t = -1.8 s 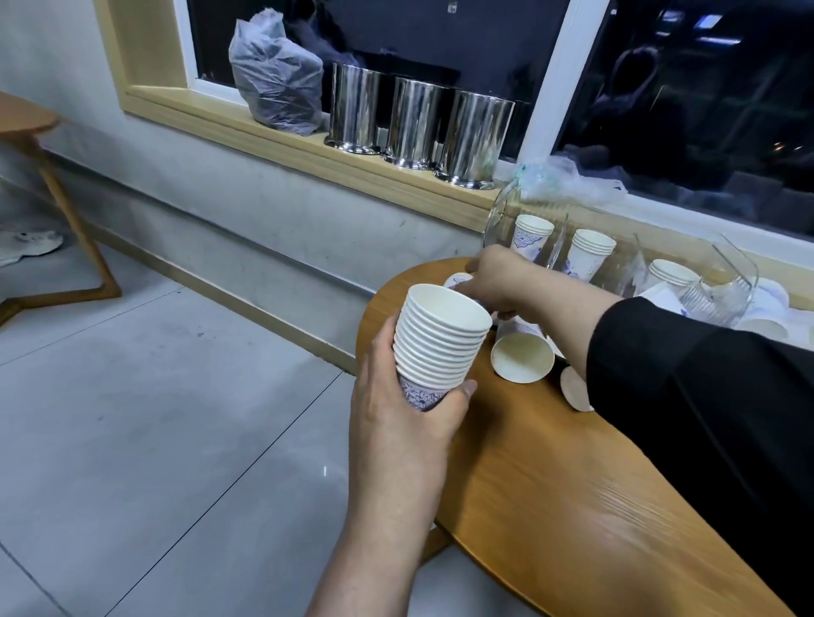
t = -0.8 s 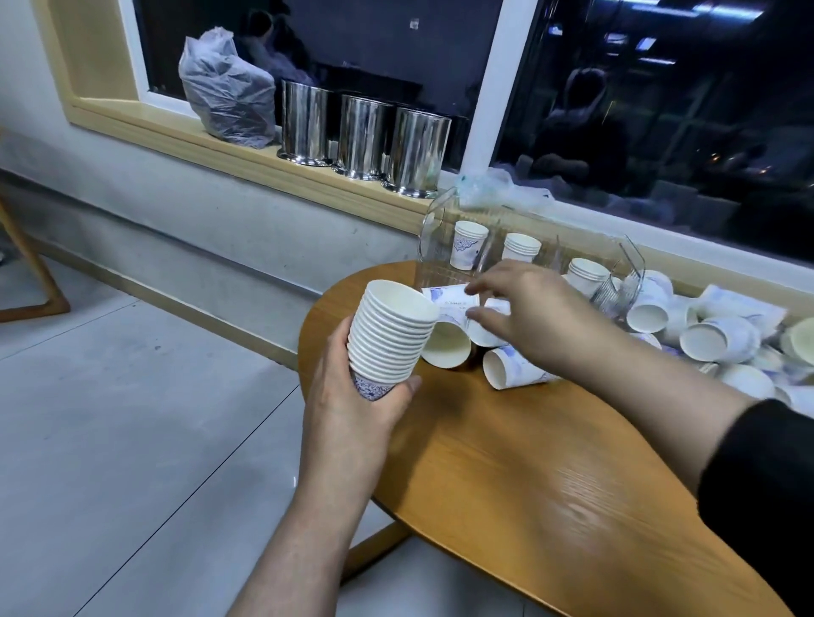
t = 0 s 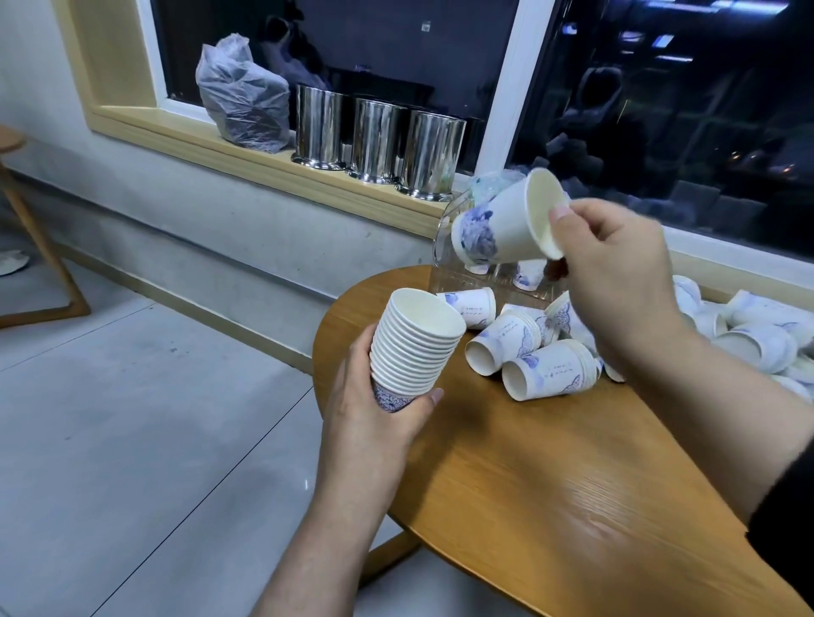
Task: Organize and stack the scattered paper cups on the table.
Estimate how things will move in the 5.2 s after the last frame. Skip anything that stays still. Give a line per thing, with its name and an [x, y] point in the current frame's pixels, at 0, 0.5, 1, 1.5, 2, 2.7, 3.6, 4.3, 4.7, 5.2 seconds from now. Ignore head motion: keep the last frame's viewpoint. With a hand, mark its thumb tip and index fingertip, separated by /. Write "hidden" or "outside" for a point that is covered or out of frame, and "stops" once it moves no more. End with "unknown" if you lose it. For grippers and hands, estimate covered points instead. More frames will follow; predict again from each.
tall stack of paper cups: [412, 350] [477, 359] [514, 358] [529, 366] [524, 374] [489, 356] [469, 338] [453, 332] [532, 371] outside
white and blue paper cup: [568, 315] [568, 315] [606, 325] [648, 234] [567, 321] hidden hidden hidden hidden hidden
white and blue nested paper cups: [502, 342] [502, 342] [502, 342] [502, 342] [502, 342] [502, 342] [502, 342] [536, 298] [607, 277] hidden
left hand: [444, 395]/[388, 319] [495, 415]/[450, 330] [527, 411]/[485, 331] [537, 419]/[500, 335] [533, 422]/[493, 336] [510, 411]/[457, 330] [488, 402]/[435, 319] [475, 396]/[427, 323] [535, 434]/[501, 342] outside
right hand: [562, 206]/[537, 228] [598, 231]/[586, 231] [565, 326]/[579, 304] [674, 210]/[658, 231] [591, 297]/[551, 296] [572, 371]/[571, 375] [601, 260]/[579, 251] [565, 292]/[559, 289] [630, 256]/[594, 220] outside

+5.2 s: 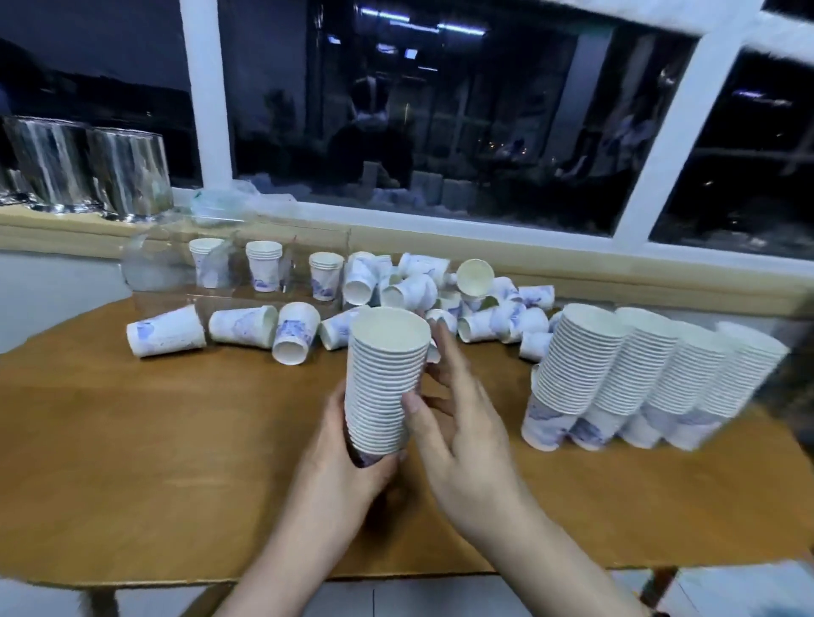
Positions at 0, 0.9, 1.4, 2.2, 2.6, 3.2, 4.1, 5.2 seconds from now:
tall stack of paper cups: [383, 385] [664, 421] [663, 422] hidden hidden hidden hidden hidden
white and blue paper cup: [167, 332] [167, 332] [167, 332] [180, 344] [185, 348] [187, 348] [185, 349] [249, 350]
white and blue paper cup: [243, 326] [243, 326] [243, 326] [243, 326] [235, 325] [204, 330] hidden hidden
white and blue paper cup: [295, 332] [295, 332] [295, 332] [295, 332] [295, 332] [295, 332] [276, 333] hidden
left hand: [406, 455]/[373, 389] [622, 481]/[607, 413] [532, 474]/[521, 441] [192, 365]/[156, 298] [180, 367]/[168, 311] [191, 364]/[178, 311] [193, 362]/[180, 315] [264, 357]/[243, 326]
right hand: [403, 390]/[431, 316] [644, 471]/[665, 416] [587, 513]/[592, 531] [236, 341]/[243, 322] [238, 335]/[235, 323] [232, 315]/[218, 315] [259, 329]/[274, 292] [355, 320]/[364, 306]

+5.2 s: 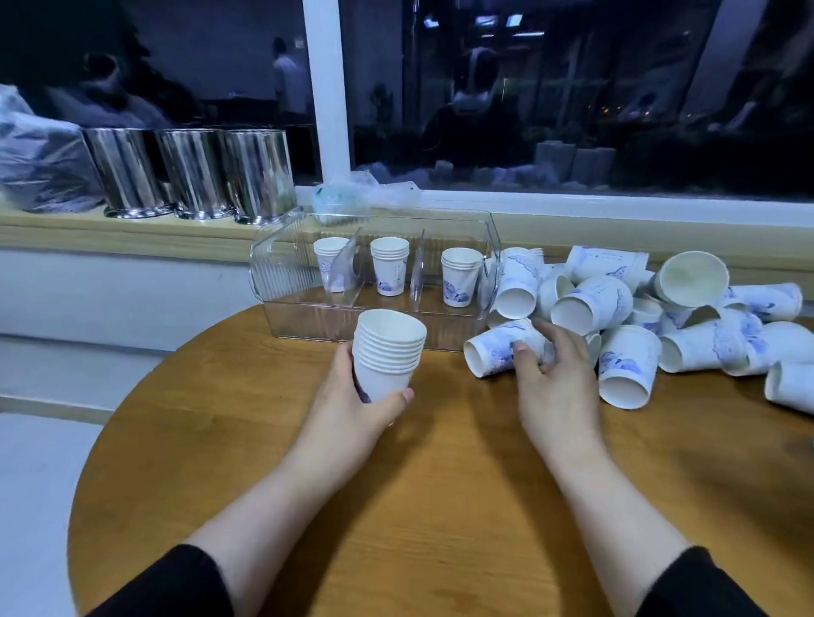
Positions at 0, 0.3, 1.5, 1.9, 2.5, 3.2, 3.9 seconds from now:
white and blue paper cup: [383, 374] [428, 377] [421, 375] [419, 375] [415, 372] [396, 369] [422, 376]
white and blue nested paper cups: [518, 284] [518, 284] [518, 308] [517, 281] [439, 311] hidden hidden
white and blue paper cup: [591, 305] [591, 305] [591, 305] [591, 305] [591, 305] [591, 305] [578, 319]
left hand: [408, 393]/[382, 352] [444, 395]/[418, 344] [431, 400]/[410, 337] [430, 399]/[411, 338] [432, 392]/[408, 333] [410, 372]/[382, 347] [432, 386]/[405, 344]
right hand: [521, 344]/[530, 323] [516, 349]/[533, 322] [507, 349]/[495, 337] [554, 301]/[556, 275] [466, 333]/[444, 300] [625, 305]/[662, 282] [609, 301]/[624, 277]

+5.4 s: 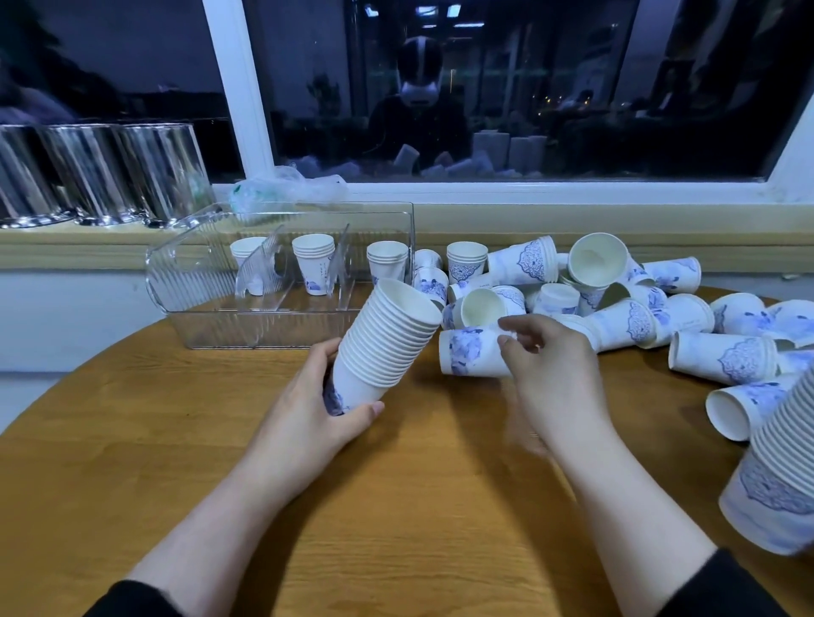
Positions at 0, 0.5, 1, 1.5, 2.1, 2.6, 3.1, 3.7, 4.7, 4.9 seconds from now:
white and blue paper cup: [354, 387] [349, 382] [331, 372] [327, 372] [338, 373] [354, 387] [348, 385] [348, 383] [392, 362] [389, 363]
white and blue paper cup: [477, 352] [424, 306] hidden hidden hidden hidden hidden hidden hidden hidden
white and blue paper cup: [481, 309] [481, 309] [427, 353] [445, 305] hidden hidden hidden hidden hidden hidden
white and blue paper cup: [579, 331] [579, 331] [579, 331] [579, 331] [579, 331] [557, 355] [518, 353] [429, 279] hidden hidden
white and blue paper cup: [598, 260] [598, 260] [598, 260] [598, 260] [598, 260] [598, 260] [598, 260] [598, 260] [589, 226] [508, 174]
left hand: [379, 409]/[355, 347] [371, 410]/[352, 343] [358, 390]/[323, 334] [347, 400]/[329, 336] [362, 392]/[338, 332] [373, 413]/[357, 324] [364, 410]/[354, 329] [367, 403]/[353, 324] [413, 377]/[386, 318] [406, 380]/[383, 327]
right hand: [508, 334]/[501, 318] [459, 321]/[441, 296] [448, 362]/[440, 343] [487, 300]/[462, 293] [455, 315]/[436, 307] [561, 326]/[590, 298] [533, 325]/[537, 313] [469, 310]/[455, 276] [577, 255]/[573, 229] [542, 198]/[510, 187]

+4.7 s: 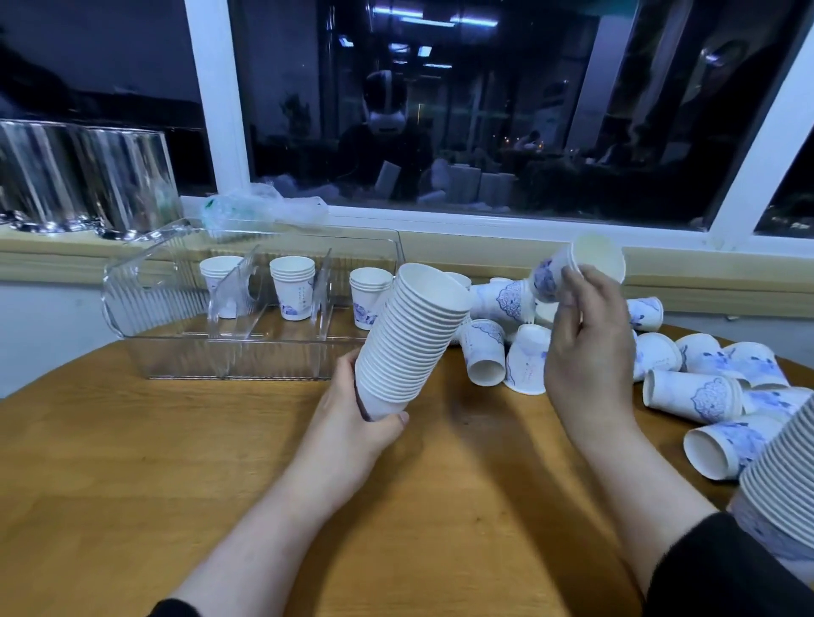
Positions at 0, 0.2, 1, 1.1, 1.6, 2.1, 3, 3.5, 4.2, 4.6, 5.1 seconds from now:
white and blue paper cup: [380, 398] [377, 399] [389, 415] [384, 423] [289, 404] [261, 404] stops
white and blue paper cup: [579, 267] [517, 216] hidden hidden hidden hidden hidden hidden hidden hidden hidden
white and blue paper cup: [529, 359] [529, 359] [529, 359] [529, 359] [529, 359] [529, 359] [563, 334] [465, 358] [436, 374] [436, 374] [431, 380]
white and blue nested paper cups: [502, 302] [502, 302] [502, 302] [502, 302] [502, 302] [502, 302] [502, 302] [514, 307] [530, 314] [413, 350] hidden
left hand: [405, 416]/[378, 353] [396, 419]/[374, 362] [413, 446]/[384, 373] [409, 452]/[379, 375] [319, 405]/[272, 357] [288, 375]/[202, 339] [450, 386]/[438, 351] [443, 358]/[402, 326] [450, 402]/[398, 331] [451, 389]/[402, 328] [449, 407]/[404, 334]
right hand: [572, 296]/[566, 270] [559, 244]/[526, 231] [439, 341]/[439, 286] [429, 357]/[426, 291] [433, 424]/[438, 381] [433, 388]/[431, 367] [554, 316]/[586, 300] [448, 354]/[440, 349] [557, 321]/[550, 320] [440, 357]/[413, 347] [509, 330]/[503, 337]

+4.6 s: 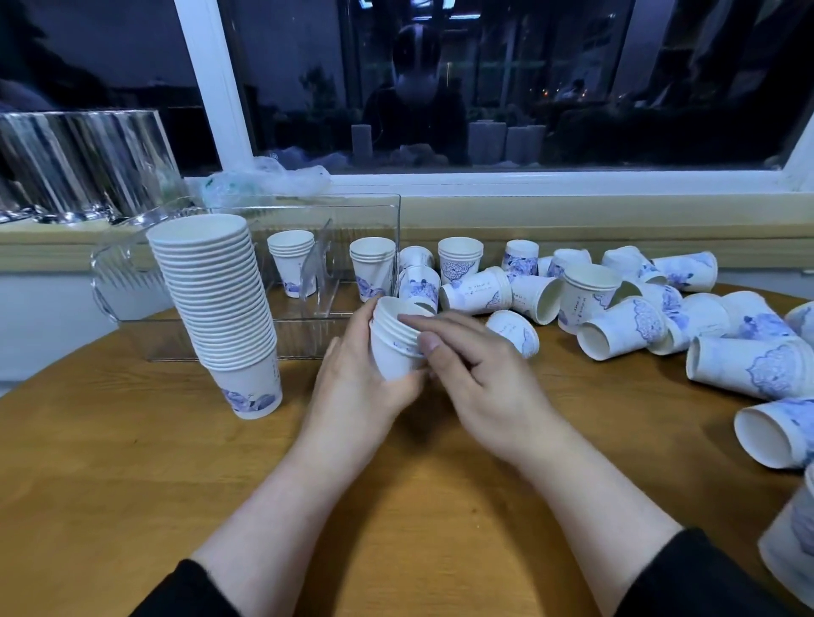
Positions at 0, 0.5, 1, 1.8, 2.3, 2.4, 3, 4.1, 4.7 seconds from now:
white and blue paper cup: [398, 351] [402, 358] [387, 345] [383, 348] [388, 350] [386, 347] [374, 341] stops
white and blue paper cup: [513, 333] [490, 314] [395, 311] hidden hidden hidden hidden hidden hidden
white and blue paper cup: [476, 293] [476, 293] [476, 293] [469, 297] [419, 287] [400, 291] hidden hidden hidden
white and blue paper cup: [418, 288] [418, 288] [418, 288] [418, 288] [419, 284] [419, 283] [419, 279] [454, 283] [398, 292]
left hand: [442, 366]/[393, 299] [445, 385]/[398, 306] [422, 366]/[374, 296] [417, 365]/[369, 298] [417, 374]/[377, 303] [415, 371]/[375, 304] [409, 353]/[361, 295] [410, 359]/[364, 300] [410, 355]/[364, 293]
right hand: [430, 330]/[401, 320] [518, 297]/[511, 305] [460, 304]/[442, 283] [499, 289]/[504, 272] [461, 277]/[452, 250] [438, 288]/[416, 267] [416, 315]/[406, 282] [473, 262]/[475, 238] [458, 256]/[450, 231]

